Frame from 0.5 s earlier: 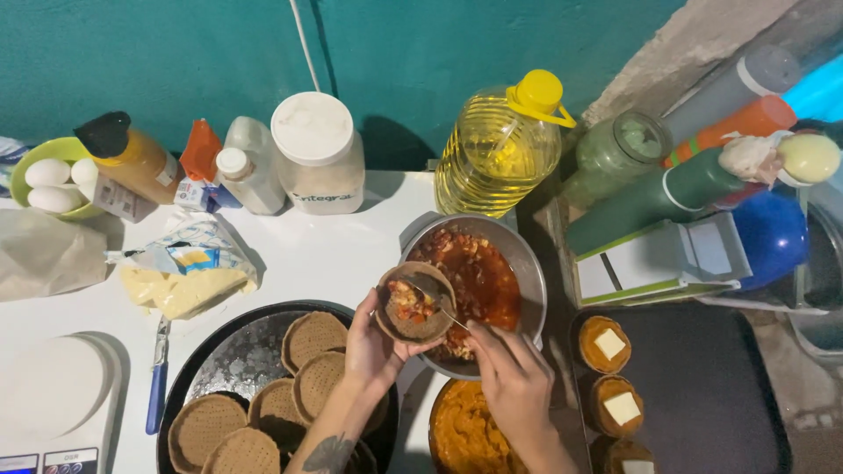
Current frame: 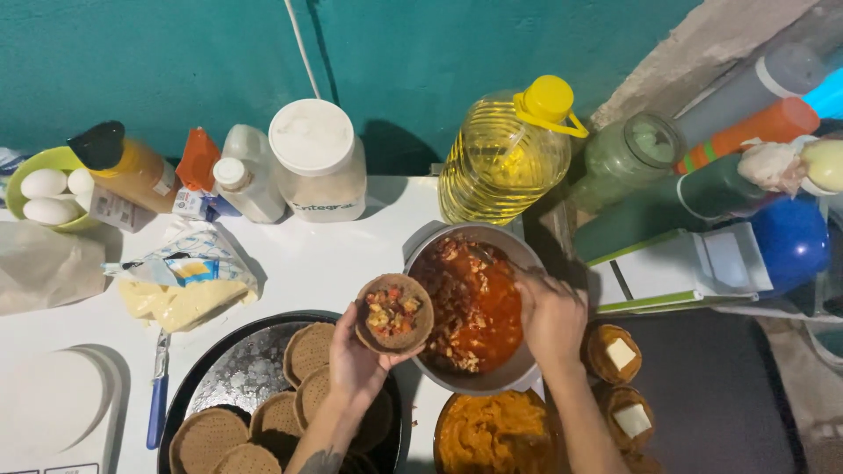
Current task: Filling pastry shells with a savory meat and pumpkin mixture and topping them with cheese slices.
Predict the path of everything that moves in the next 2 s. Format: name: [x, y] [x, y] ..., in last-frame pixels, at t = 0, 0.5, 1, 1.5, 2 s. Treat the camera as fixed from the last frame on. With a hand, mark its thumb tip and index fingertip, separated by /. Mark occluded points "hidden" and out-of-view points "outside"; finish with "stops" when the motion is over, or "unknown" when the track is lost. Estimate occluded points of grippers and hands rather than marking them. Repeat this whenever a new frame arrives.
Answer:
round brown pastry shell: [394, 313] [377, 309] [378, 306] [403, 312] [433, 307]
metal spoon: [507, 265] [485, 245] [460, 285] [492, 284] [483, 312]
left hand: [355, 303]/[393, 291] [339, 296]/[378, 291] [339, 299]/[376, 288] [363, 301]/[396, 289] [387, 297]/[431, 286]
right hand: [520, 285]/[520, 275] [502, 257]/[499, 252] [474, 287]/[470, 285] [519, 295]/[511, 286] [518, 341]/[517, 317]

